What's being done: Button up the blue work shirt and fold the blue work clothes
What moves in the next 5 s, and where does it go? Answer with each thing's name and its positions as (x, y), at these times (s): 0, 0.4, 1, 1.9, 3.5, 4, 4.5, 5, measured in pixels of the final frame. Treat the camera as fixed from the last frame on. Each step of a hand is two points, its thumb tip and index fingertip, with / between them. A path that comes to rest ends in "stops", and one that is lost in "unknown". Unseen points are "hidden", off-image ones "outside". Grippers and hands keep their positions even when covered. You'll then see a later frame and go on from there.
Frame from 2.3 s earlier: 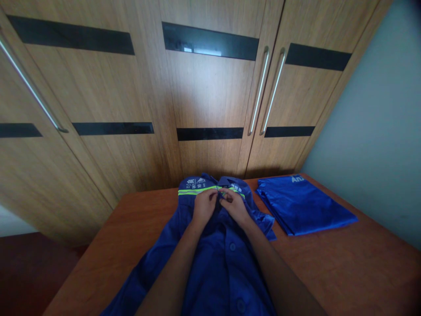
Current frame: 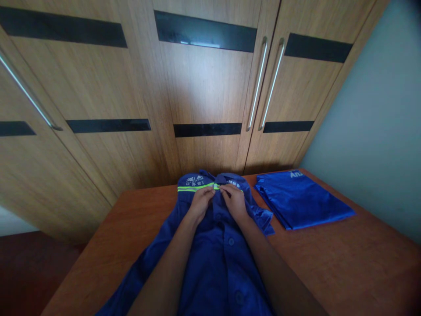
blue work shirt with reflective stripe: (214, 248) (214, 249) (214, 249) (214, 249) (208, 269) (217, 279) (216, 268) (218, 271)
left hand: (218, 191)/(218, 193) (217, 192)/(218, 193) (218, 190)/(217, 189) (218, 192)/(219, 190) (159, 205)/(160, 198) (116, 237)/(123, 230) (181, 203)/(175, 208) (175, 197)/(174, 201)
right hand: (222, 190)/(217, 189) (221, 193)/(217, 192) (221, 192)/(218, 193) (222, 189)/(219, 190) (260, 199)/(256, 195) (290, 199)/(287, 198) (242, 185)/(242, 181) (248, 208)/(246, 209)

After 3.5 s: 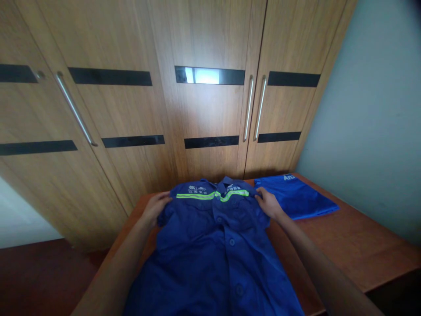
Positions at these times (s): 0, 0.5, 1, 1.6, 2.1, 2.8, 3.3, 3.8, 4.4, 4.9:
blue work shirt with reflective stripe: (215, 250) (222, 258) (222, 253) (223, 254) (223, 253) (223, 245) (222, 248) (224, 245) (221, 240) (220, 244)
left hand: (176, 200)/(176, 195) (143, 226)/(147, 221) (191, 202)/(186, 206) (187, 195)/(185, 200) (189, 205)/(188, 204) (185, 195)/(186, 192) (202, 186)/(200, 187) (199, 172)/(199, 173) (200, 170)/(198, 168) (174, 198)/(168, 202)
right hand: (256, 196)/(253, 194) (280, 196)/(279, 195) (241, 186)/(241, 183) (246, 204)/(245, 204) (235, 183)/(240, 191) (236, 169)/(234, 168) (233, 172)/(231, 170) (235, 174)/(233, 172) (226, 168)/(223, 163) (243, 183)/(241, 181)

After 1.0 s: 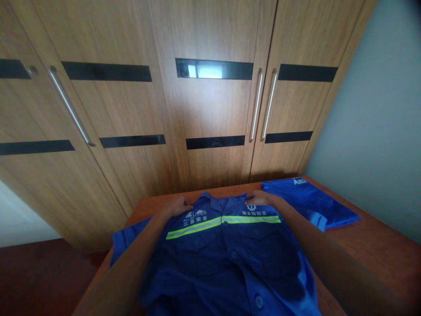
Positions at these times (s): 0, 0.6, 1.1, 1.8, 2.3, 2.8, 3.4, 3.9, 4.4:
blue work shirt with reflective stripe: (227, 268) (229, 269) (228, 267) (229, 259) (228, 262) (229, 260) (226, 252) (225, 255) (219, 249)
left hand: (193, 207)/(188, 212) (189, 201)/(187, 205) (190, 212)/(190, 210) (186, 201)/(188, 197) (205, 190)/(203, 191) (202, 176)/(202, 176) (203, 172)/(201, 170) (175, 202)/(168, 207) unknown
right hand: (247, 191)/(248, 187) (254, 211)/(253, 212) (241, 187)/(246, 196) (242, 172)/(240, 170) (239, 176)/(237, 174) (241, 178)/(238, 176) (231, 171)/(228, 165) (249, 186)/(246, 184) (248, 175)/(248, 173)

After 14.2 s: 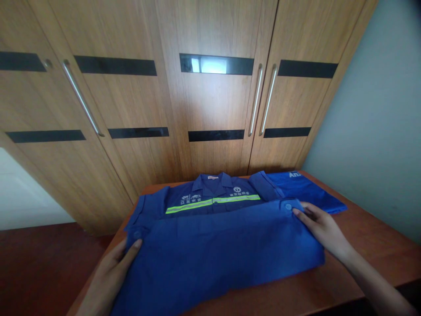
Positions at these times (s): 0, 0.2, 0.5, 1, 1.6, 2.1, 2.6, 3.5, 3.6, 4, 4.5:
blue work shirt with reflective stripe: (219, 239) (219, 238) (218, 238) (212, 240) (211, 241) (211, 240) stops
left hand: (140, 239)/(146, 239) (154, 230)/(153, 231) unknown
right hand: (294, 211)/(289, 208) (278, 204)/(277, 201) (284, 223)/(287, 230) (280, 233)/(279, 236) (271, 216)/(274, 226) (271, 217)/(275, 221) (278, 223)/(280, 221) (253, 250)/(252, 228) (260, 248)/(260, 228) (276, 194)/(277, 193) (262, 184)/(264, 179)

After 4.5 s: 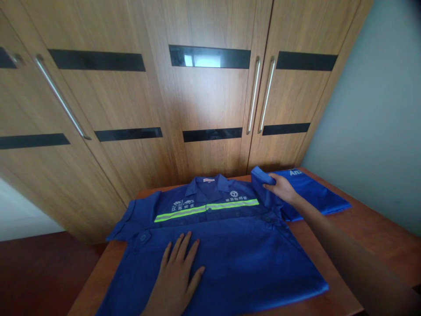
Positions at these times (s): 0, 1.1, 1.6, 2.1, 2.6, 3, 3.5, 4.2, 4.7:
blue work shirt with reflective stripe: (212, 246) (208, 249) (207, 246) (208, 248) (212, 248) (211, 247) (211, 247) (212, 241) (210, 236)
left hand: (200, 268)/(201, 241) (147, 223)/(147, 215) (134, 214)/(129, 224) (125, 204)/(129, 206) (173, 236)/(174, 228) (176, 231)/(177, 216) (170, 219)/(166, 206) (175, 195)/(174, 197) (158, 200)/(158, 201)
right hand: (263, 185)/(265, 179) (242, 220)/(238, 210) (242, 222)/(238, 211) (243, 222)/(238, 212) (243, 222)/(238, 211) (242, 223)/(238, 212) (246, 208)/(242, 204) (240, 188)/(239, 186) (256, 185)/(255, 183)

